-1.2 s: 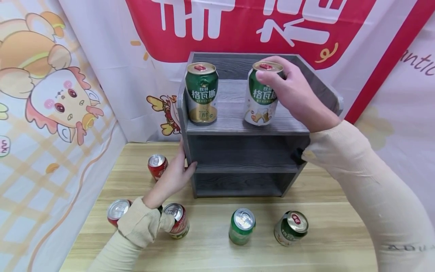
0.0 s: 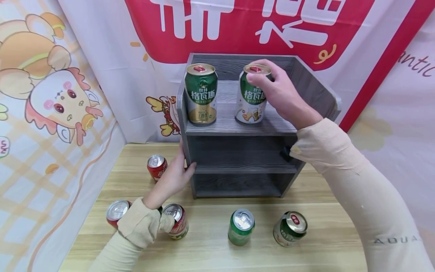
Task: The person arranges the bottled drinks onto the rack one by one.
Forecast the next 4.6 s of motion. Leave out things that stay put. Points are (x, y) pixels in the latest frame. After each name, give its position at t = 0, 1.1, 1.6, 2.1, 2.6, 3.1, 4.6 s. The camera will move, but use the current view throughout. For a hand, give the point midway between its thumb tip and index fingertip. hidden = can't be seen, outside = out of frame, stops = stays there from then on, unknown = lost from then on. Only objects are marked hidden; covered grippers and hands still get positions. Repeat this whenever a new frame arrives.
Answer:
right hand: (244, 72) (244, 73) (245, 73) (247, 74) (252, 72) (266, 73) (292, 151)

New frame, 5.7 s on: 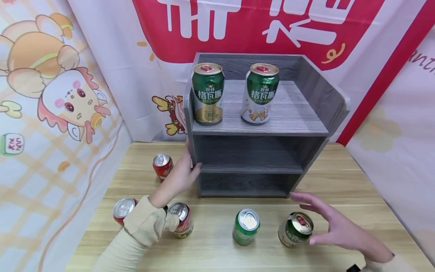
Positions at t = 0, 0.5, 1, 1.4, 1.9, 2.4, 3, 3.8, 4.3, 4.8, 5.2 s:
green and white kvass can: (295, 230) (295, 230) (295, 230) (295, 230) (295, 229) (294, 228) (293, 226) (300, 203) (303, 196) (308, 184) (314, 166)
right hand: (297, 217) (295, 225) (288, 228) (287, 229) (284, 227) (283, 224) (282, 218) (288, 196) (291, 189) (295, 174) (301, 156)

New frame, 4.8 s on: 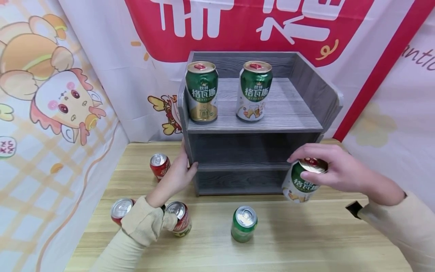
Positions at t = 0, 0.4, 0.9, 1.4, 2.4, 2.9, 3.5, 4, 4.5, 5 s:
green and white kvass can: (303, 180) (308, 162) (320, 133) (322, 113) (311, 91) (307, 92) stops
right hand: (291, 171) (296, 152) (306, 117) (312, 91) (302, 71) (297, 73) (295, 74) (297, 74) stops

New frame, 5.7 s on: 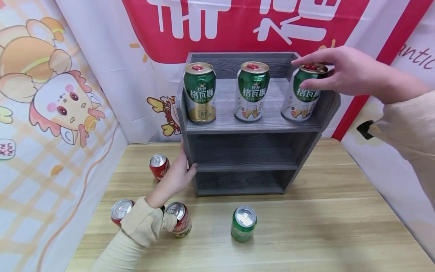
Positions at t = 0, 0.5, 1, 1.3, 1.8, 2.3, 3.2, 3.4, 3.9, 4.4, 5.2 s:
right hand: (297, 76) (296, 76) (296, 75) (296, 75) (296, 75) (303, 74) (317, 79) (315, 97) (297, 130) (283, 155) (272, 182)

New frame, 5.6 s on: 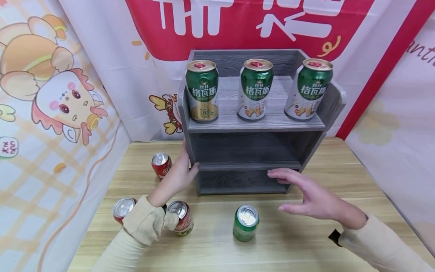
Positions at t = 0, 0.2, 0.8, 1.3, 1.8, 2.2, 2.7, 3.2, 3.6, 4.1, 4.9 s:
bright green soda can: (246, 224) (246, 224) (246, 224) (246, 224) (246, 224) (246, 224) (245, 223) (245, 223) (247, 218) (252, 201) (255, 186)
right hand: (270, 192) (268, 196) (261, 208) (255, 213) (247, 217) (243, 218) (240, 218) (239, 217) (242, 211) (247, 193) (252, 179)

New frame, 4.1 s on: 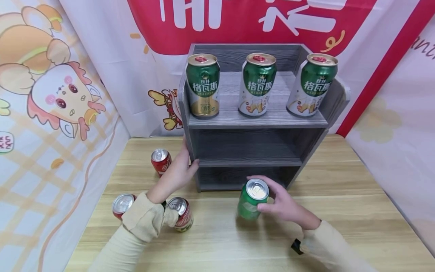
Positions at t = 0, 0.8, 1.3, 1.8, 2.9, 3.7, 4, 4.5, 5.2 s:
bright green soda can: (253, 199) (256, 185) (256, 171) (254, 159) (237, 149) (224, 145) (220, 145) (214, 144) (209, 145)
right hand: (247, 191) (253, 177) (254, 162) (254, 149) (238, 137) (225, 131) (219, 131) (213, 131) (207, 131)

